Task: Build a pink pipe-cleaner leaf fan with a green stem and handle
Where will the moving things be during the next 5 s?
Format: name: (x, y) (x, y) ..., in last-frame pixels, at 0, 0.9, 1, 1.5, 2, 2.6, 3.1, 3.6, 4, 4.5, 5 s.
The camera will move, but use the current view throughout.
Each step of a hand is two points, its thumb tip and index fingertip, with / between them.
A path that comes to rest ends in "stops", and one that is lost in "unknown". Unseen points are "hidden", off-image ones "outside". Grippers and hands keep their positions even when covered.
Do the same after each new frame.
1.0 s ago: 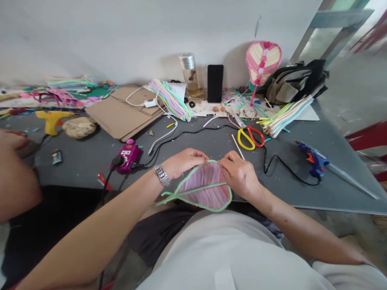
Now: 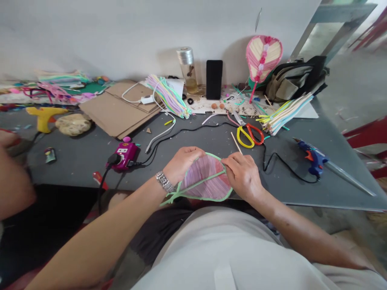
pink pipe-cleaner leaf fan with green border: (204, 178) (198, 165) (199, 163) (207, 165) (208, 164) (207, 165) (212, 168) stops
blue hot glue gun: (313, 158) (313, 158) (313, 158) (313, 158) (313, 158) (313, 158) (313, 158) (314, 157) (337, 140) (250, 140) (222, 141)
right hand: (229, 163)/(222, 167) (214, 150)/(214, 145) (213, 150)/(213, 146) (220, 150)/(218, 149) (221, 148)/(220, 146) (221, 148)/(223, 147) (261, 138)/(262, 144) (315, 153)/(323, 169) (317, 153)/(325, 149) (243, 146)/(242, 153) (215, 148)/(222, 153)

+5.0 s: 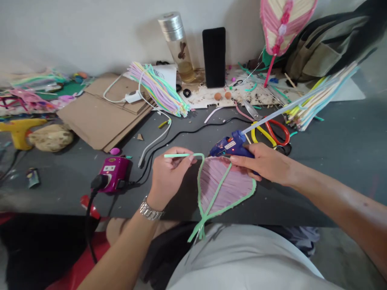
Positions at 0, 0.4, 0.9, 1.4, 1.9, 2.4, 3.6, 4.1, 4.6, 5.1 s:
blue hot glue gun: (235, 148) (229, 150) (228, 149) (228, 148) (231, 148) (234, 148) (241, 148) (244, 148) (239, 148) (233, 148)
right hand: (227, 160)/(237, 166) (222, 162)/(240, 169) (222, 161)/(240, 168) (222, 162)/(239, 167) (225, 162)/(242, 167) (228, 162)/(245, 166) (236, 162)/(258, 167) (239, 161)/(260, 165) (235, 162)/(255, 167) (227, 163)/(243, 166)

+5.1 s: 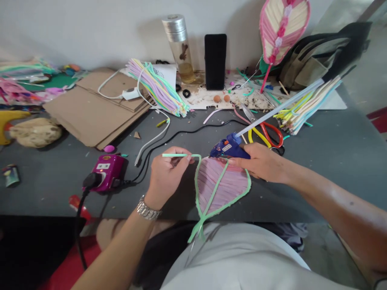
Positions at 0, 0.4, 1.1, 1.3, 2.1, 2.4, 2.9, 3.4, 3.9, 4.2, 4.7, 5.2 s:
blue hot glue gun: (232, 149) (230, 146) (229, 148) (228, 148) (226, 150) (271, 142) (338, 164) (329, 162) stops
left hand: (190, 157)/(190, 158) (190, 156)/(190, 158) (186, 164)/(188, 166) (186, 165)/(187, 167) (183, 166)/(184, 167) (192, 156)/(192, 157) (207, 148)/(204, 150) (210, 148)/(210, 152) (196, 153)/(198, 153) (197, 165)/(199, 162) (198, 165)/(201, 160) (198, 165)/(202, 160)
right hand: (227, 162)/(241, 166) (225, 159)/(235, 166) (222, 160)/(232, 166) (221, 160)/(233, 167) (219, 162)/(232, 168) (264, 154)/(261, 158) (343, 168)/(332, 167) (224, 164)/(215, 169) (222, 152)/(226, 159) (223, 154)/(227, 160) (223, 156)/(227, 161) (225, 157)/(227, 162)

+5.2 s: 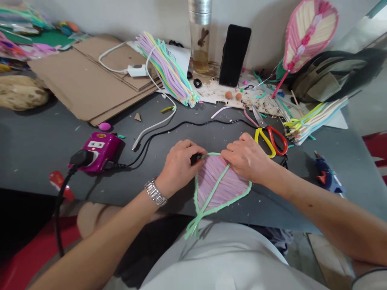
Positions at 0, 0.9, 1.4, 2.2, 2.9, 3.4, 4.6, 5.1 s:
small cardboard scrap: (138, 117) (138, 117) (138, 117) (138, 117) (138, 117) (138, 117) (188, 144) (205, 154)
left hand: (201, 159)/(206, 155) (201, 159)/(205, 157) (203, 158)/(206, 156) (198, 158)/(206, 151) (200, 166)/(207, 156) (201, 167)/(208, 157) (189, 144)/(185, 139) (205, 153)/(205, 151)
right hand: (230, 156)/(231, 162) (234, 158)/(232, 164) (228, 159)/(230, 164) (227, 160)/(228, 167) (232, 164)/(230, 168) stops

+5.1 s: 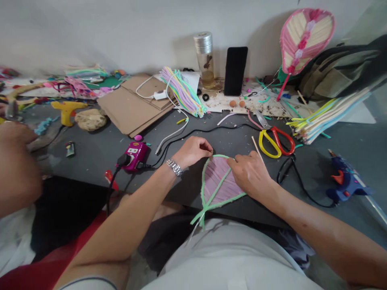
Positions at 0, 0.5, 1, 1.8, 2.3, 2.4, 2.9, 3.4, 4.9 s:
small cardboard scrap: (211, 155) (215, 153) (222, 151) hidden hidden hidden (211, 157) (224, 152) (229, 154)
left hand: (211, 155)/(211, 153) (214, 155)/(214, 153) (217, 154)/(220, 154) (225, 154)/(230, 156) (216, 154)/(219, 152) (215, 154)/(217, 153) (210, 156)/(211, 156) (219, 154)/(222, 154) (225, 155)/(228, 154)

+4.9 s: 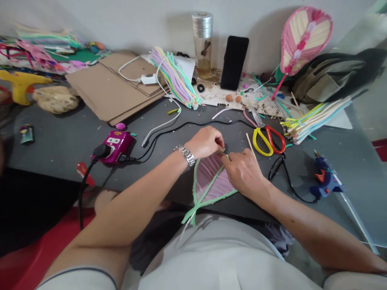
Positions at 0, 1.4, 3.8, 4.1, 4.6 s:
pink pipe-cleaner leaf fan with green border: (212, 180) (213, 178) (224, 161) (221, 166) (220, 166)
small cardboard scrap: (224, 150) (202, 148) (186, 138) (186, 138) hidden
left hand: (219, 151)/(222, 150) (200, 148)/(198, 146) (216, 145)/(214, 143) (207, 157)/(207, 144) (215, 144)/(214, 140)
right hand: (229, 163)/(226, 164) (228, 163)/(226, 165) (237, 138)/(235, 134) (240, 146)/(234, 140) (341, 187)/(341, 203)

